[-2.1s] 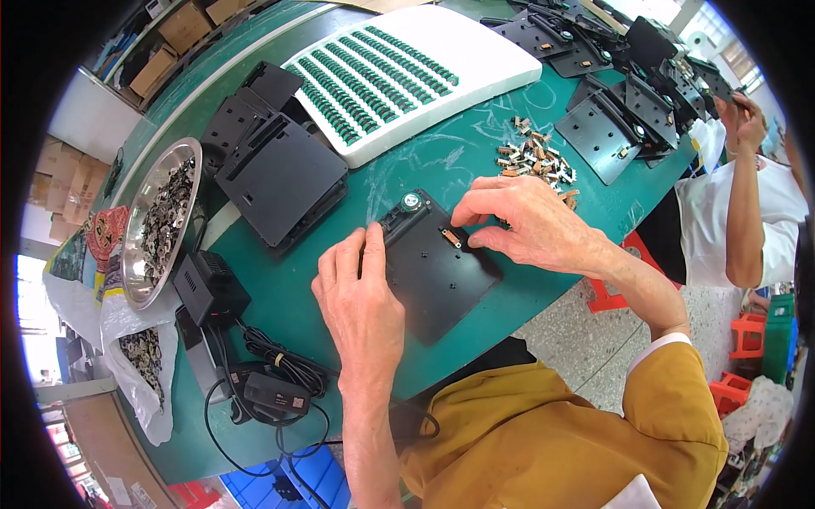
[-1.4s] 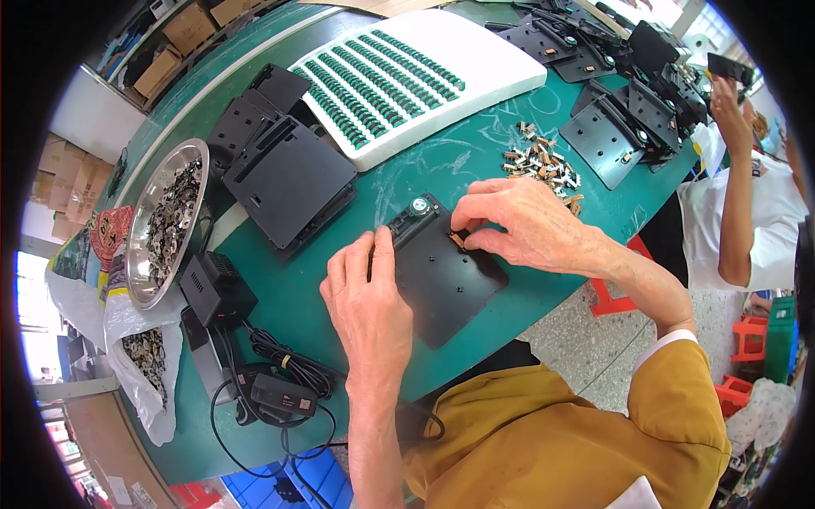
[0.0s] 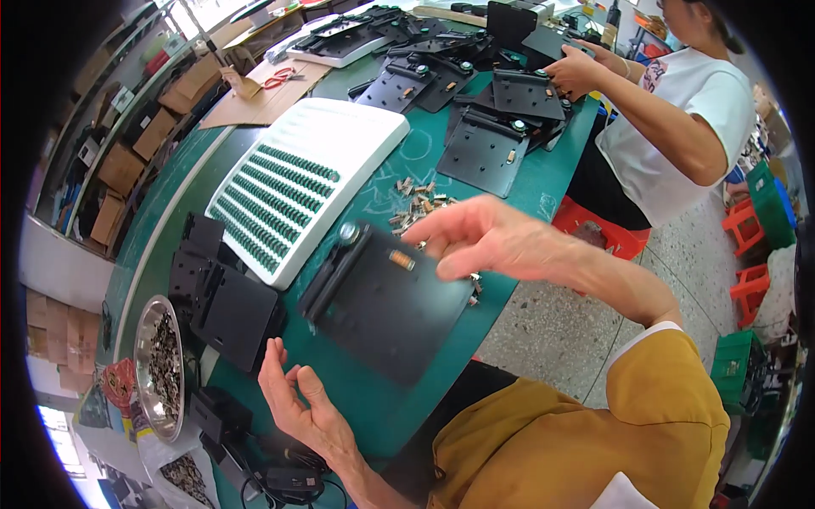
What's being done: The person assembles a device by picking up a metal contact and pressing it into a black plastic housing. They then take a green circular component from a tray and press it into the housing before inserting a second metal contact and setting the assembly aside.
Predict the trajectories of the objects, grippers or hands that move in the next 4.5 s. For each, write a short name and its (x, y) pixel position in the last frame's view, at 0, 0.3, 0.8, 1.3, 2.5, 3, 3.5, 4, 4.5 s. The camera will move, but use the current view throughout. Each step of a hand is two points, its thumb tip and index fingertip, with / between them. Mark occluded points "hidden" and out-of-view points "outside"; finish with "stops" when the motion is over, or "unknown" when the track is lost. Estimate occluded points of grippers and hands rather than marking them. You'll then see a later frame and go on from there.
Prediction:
black plastic housing: (385, 303) (488, 118) (524, 86) (522, 94) stops
brown and silver metal contact: (402, 260) (511, 100) (543, 78) (546, 86) hidden hidden hidden hidden hidden
black plastic housing: (237, 317) (237, 317) (237, 317) (237, 317) (240, 312) (277, 311) (368, 348) (381, 367) (381, 365)
left hand: (299, 363)/(272, 342) (309, 358)/(284, 338) (320, 357)/(299, 335) (332, 361)/(313, 334) (387, 352)/(367, 323) (290, 358)/(292, 339) (337, 352)/(314, 334) (347, 362)/(331, 332) (342, 364)/(329, 334)
right hand: (441, 277)/(406, 244) (533, 122)/(516, 97) (550, 91)/(549, 78) (553, 97)/(553, 89) (242, 296)/(219, 243) (330, 299)/(258, 281) (380, 414)/(350, 399) (316, 218)/(303, 211) (342, 173)/(341, 173)

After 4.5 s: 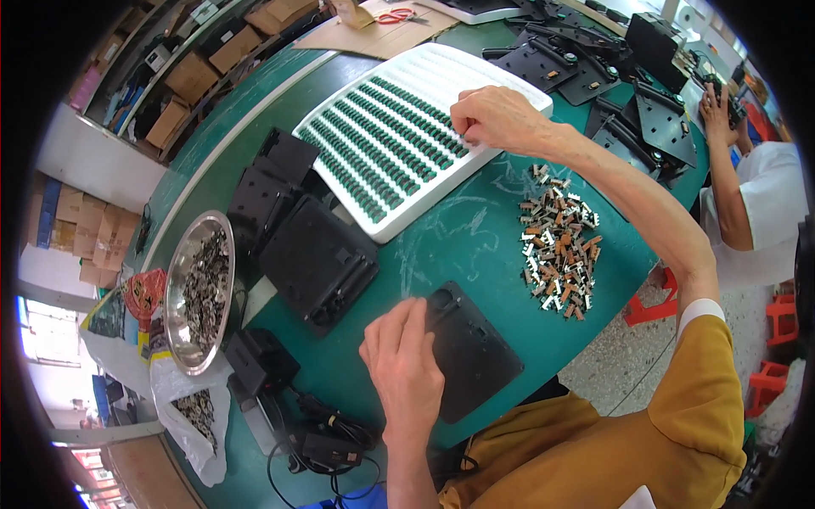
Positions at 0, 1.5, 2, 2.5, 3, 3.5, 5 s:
green circular component: hidden (458, 309) (447, 298) stops
right hand: (469, 133)/(469, 132) (474, 312)/(460, 298) (457, 311)/(442, 287) (456, 316)/(445, 289) (458, 305)/(444, 283) (455, 305)/(441, 291) (496, 128)/(488, 123)

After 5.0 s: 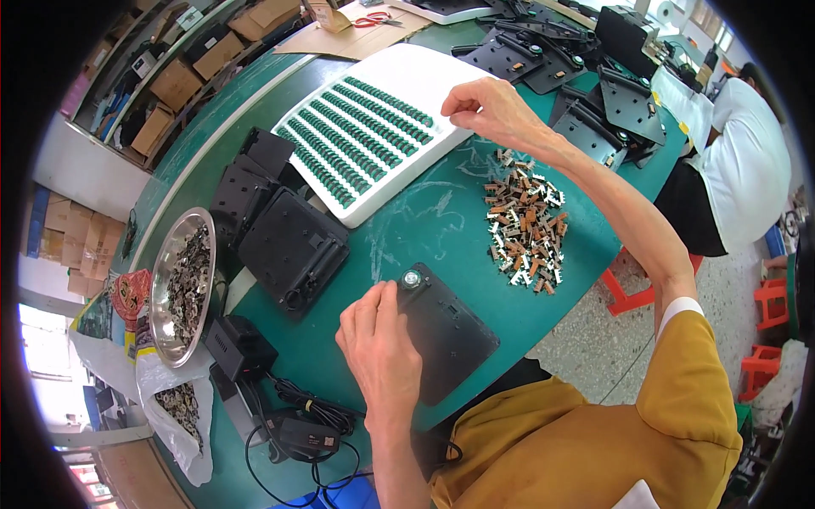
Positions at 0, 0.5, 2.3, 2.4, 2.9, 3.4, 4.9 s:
green circular component: (411, 279) (411, 279) (411, 279) (411, 279) (411, 279) (411, 279) (391, 273)
left hand: (396, 322)/(390, 286) (396, 322)/(387, 288) (398, 317)/(392, 283) (398, 317)/(392, 283) (400, 316)/(392, 284) (399, 317)/(390, 282) (383, 316)/(366, 287)
right hand: (456, 119)/(449, 116) (491, 183)/(483, 180) (461, 316)/(447, 305) (462, 311)/(448, 302) (466, 317)/(453, 309) (464, 313)/(453, 304) (473, 336)/(442, 289)

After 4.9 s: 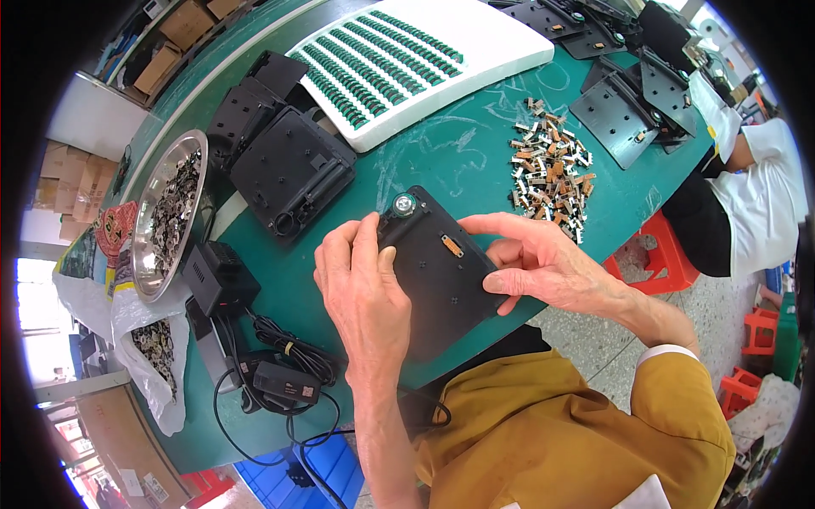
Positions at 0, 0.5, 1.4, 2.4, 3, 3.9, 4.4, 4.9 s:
black plastic housing: (436, 270) (475, 219) (658, 74) hidden hidden hidden hidden hidden
green circular component: (404, 204) (452, 128) hidden hidden hidden hidden hidden hidden
brown and silver metal contact: (452, 246) (506, 179) (684, 82) hidden hidden hidden hidden hidden
black plastic housing: (292, 171) (292, 171) (292, 171) (292, 171) (292, 171) (295, 188) (296, 185) (284, 207)
left hand: (387, 254)/(372, 218) (358, 245)/(327, 214) (374, 242)/(352, 218) (391, 247)/(379, 220) (436, 253)/(419, 219) (413, 250)/(375, 213) (376, 246)/(344, 228) (308, 261)/(290, 250)
right hand: (487, 287)/(457, 231) (550, 224)/(508, 180) (686, 96)/(687, 88) (701, 135)/(700, 128) (413, 207)/(373, 173) (335, 182)/(315, 136) (347, 213)/(338, 184) (335, 189)/(317, 167)

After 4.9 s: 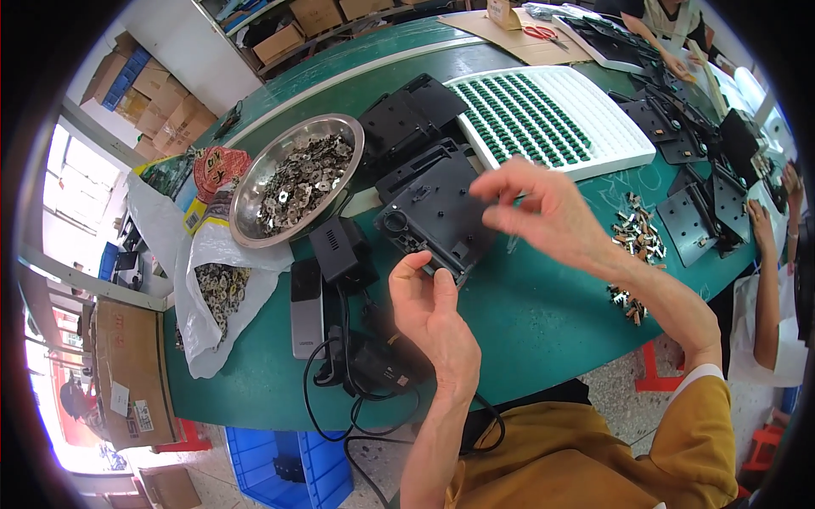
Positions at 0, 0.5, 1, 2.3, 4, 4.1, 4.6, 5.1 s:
black plastic housing: (442, 216) (539, 257) (544, 312) (545, 319) stops
green circular component: hidden hidden hidden (567, 209) (541, 260) stops
left hand: (440, 269)/(427, 254) (467, 268)/(457, 240) (515, 291)/(510, 260) (508, 297)/(509, 266) (514, 295)/(516, 263) stops
right hand: (491, 219)/(478, 196) (594, 244)/(584, 228) (595, 323)/(599, 322) (576, 207)/(575, 207) (548, 266)/(548, 258) (548, 268)/(546, 257) (554, 267)/(544, 255) (555, 265)/(540, 257)

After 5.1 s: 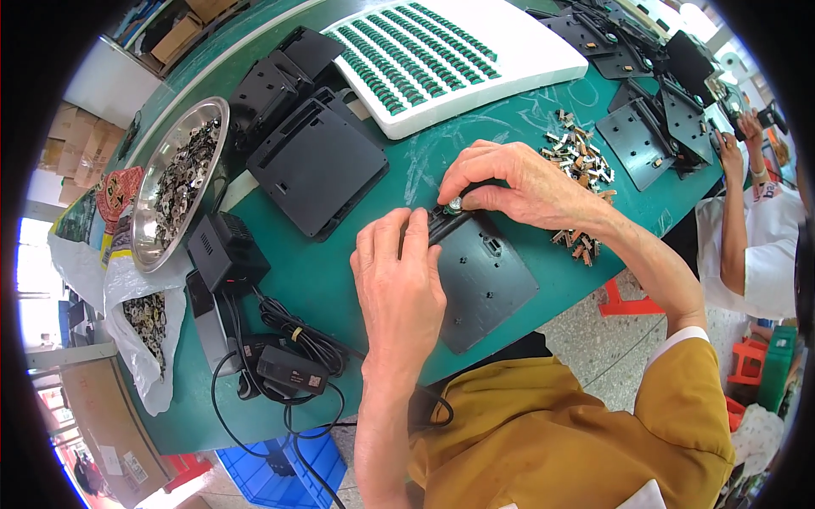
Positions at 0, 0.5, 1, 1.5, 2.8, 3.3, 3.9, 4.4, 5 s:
black plastic housing: (475, 277) (475, 278) (474, 278) (473, 278) (471, 273) (470, 271) (468, 270) (457, 275) (453, 276)
right hand: (471, 208)/(450, 201) (466, 210)/(456, 198) (462, 206)/(455, 201) (464, 207)/(457, 198) (544, 204)/(538, 198) (520, 189)/(510, 186) (513, 216)/(506, 205) (497, 208)/(484, 199) (494, 207)/(474, 212)

